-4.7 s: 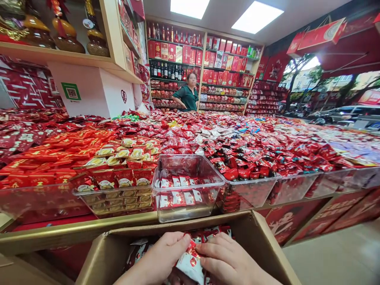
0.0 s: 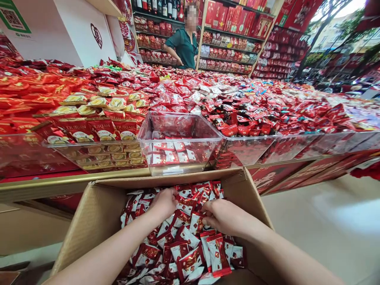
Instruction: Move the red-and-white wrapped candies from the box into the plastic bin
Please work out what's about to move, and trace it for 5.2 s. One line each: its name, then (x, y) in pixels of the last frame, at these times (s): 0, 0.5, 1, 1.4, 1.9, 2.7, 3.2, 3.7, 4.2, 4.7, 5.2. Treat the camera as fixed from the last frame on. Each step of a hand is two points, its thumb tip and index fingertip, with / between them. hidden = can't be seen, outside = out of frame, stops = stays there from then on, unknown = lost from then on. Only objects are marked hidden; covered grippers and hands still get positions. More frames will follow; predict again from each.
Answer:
red-and-white wrapped candy: hidden (195, 208) (197, 220) hidden hidden hidden hidden hidden hidden hidden hidden
red-and-white wrapped candy: hidden hidden hidden hidden (197, 200) (158, 139) (154, 142) (150, 140) (151, 140) hidden hidden
left hand: (179, 199)/(178, 195) (181, 197)/(184, 198) (181, 194)/(174, 194) (182, 194)/(180, 196) (190, 195)/(187, 198) (181, 209)/(185, 211) (180, 222)/(188, 217) (178, 228)/(185, 220) (159, 215)/(161, 206) (166, 210)/(163, 210) (182, 190)/(179, 197)
right hand: (205, 219)/(206, 218) (202, 208)/(205, 213) (207, 226)/(205, 220) (204, 211)/(201, 200) (201, 198)/(204, 209) (159, 151)/(159, 146) (154, 156)/(161, 159) (155, 168)/(161, 160) (152, 134)/(156, 134) (197, 201)/(198, 202) (196, 195)/(200, 206)

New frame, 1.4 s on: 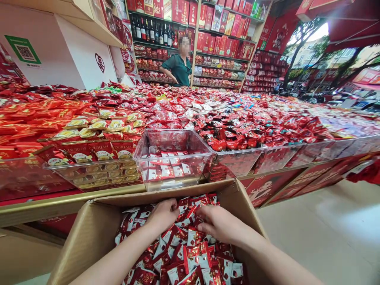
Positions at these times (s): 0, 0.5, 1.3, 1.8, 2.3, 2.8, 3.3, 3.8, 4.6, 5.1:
red-and-white wrapped candy: hidden (193, 215) (155, 156) (152, 158) (147, 157) (148, 157) hidden hidden hidden hidden
red-and-white wrapped candy: hidden hidden hidden hidden hidden hidden hidden (184, 215) (183, 216) (166, 146)
left hand: (180, 208)/(177, 211) (186, 210)/(182, 213) (177, 225)/(181, 227) (177, 238)/(186, 233) (175, 246)/(182, 236) (157, 233)/(158, 223) (164, 227)/(160, 227) (178, 205)/(175, 212) (183, 208)/(179, 223) (183, 219)/(184, 227)
right hand: (202, 225)/(198, 215) (196, 213)/(200, 224) (156, 166)/(156, 162) (151, 171)/(158, 174) (152, 183)/(157, 176) (149, 152)/(153, 151) (193, 215)/(194, 216) (191, 210)/(197, 220) (190, 220)/(191, 217) (171, 149)/(176, 144)

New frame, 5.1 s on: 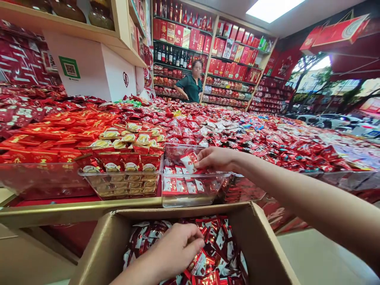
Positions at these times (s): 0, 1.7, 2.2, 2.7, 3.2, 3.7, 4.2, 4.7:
red-and-white wrapped candy: (189, 162) (177, 170) hidden hidden hidden hidden hidden hidden
red-and-white wrapped candy: hidden hidden hidden (208, 222) (212, 234) (215, 189) (191, 171) (189, 172)
right hand: (194, 165)/(199, 161) (181, 182)/(181, 179) (213, 212)/(206, 206) (218, 210)/(216, 220) (220, 223)/(220, 223) (225, 199)/(218, 196) (193, 181)/(191, 178) (196, 194)/(193, 188)

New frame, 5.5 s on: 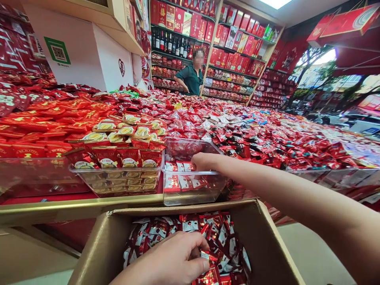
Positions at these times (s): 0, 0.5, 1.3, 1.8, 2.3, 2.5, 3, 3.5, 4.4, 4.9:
red-and-white wrapped candy: hidden hidden hidden (214, 240) (222, 239) (216, 236) (210, 240) (204, 155) (198, 166) hidden
left hand: (204, 266)/(209, 262) (199, 272)/(202, 263) (183, 244)/(183, 237) (215, 231)/(211, 218) (220, 231)/(217, 230) (217, 225)/(208, 226) (211, 215)/(204, 226) (205, 213)/(207, 230) (212, 231)/(208, 242) outside/(191, 278)
right hand: (197, 178)/(196, 174) (199, 183)/(202, 178) (224, 246)/(220, 245) (219, 251)/(215, 224) (230, 241)/(224, 238) (232, 225)/(222, 235) (219, 273)/(213, 246) (206, 160)/(208, 160) (204, 186)/(202, 183) (195, 166)/(193, 166)

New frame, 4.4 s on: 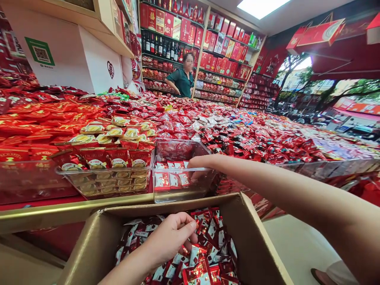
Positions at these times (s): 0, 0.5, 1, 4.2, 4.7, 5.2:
red-and-white wrapped candy: hidden hidden hidden hidden (199, 222) (200, 213)
left hand: (199, 223)/(196, 233) outside/(183, 272) (197, 265)/(194, 270) unknown
right hand: (193, 184)/(192, 181) (185, 165)/(183, 166) (208, 237)/(197, 225) (160, 153)/(159, 152) (205, 216)/(203, 210) (211, 201)/(210, 211)

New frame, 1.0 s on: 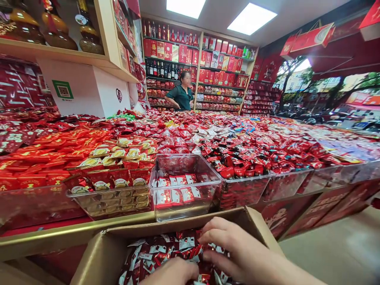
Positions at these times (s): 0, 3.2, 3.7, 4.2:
red-and-white wrapped candy: hidden hidden (199, 243) (201, 232)
right hand: (208, 260)/(196, 247) (160, 171)/(159, 170) (205, 236)/(204, 229) (211, 219)/(211, 230)

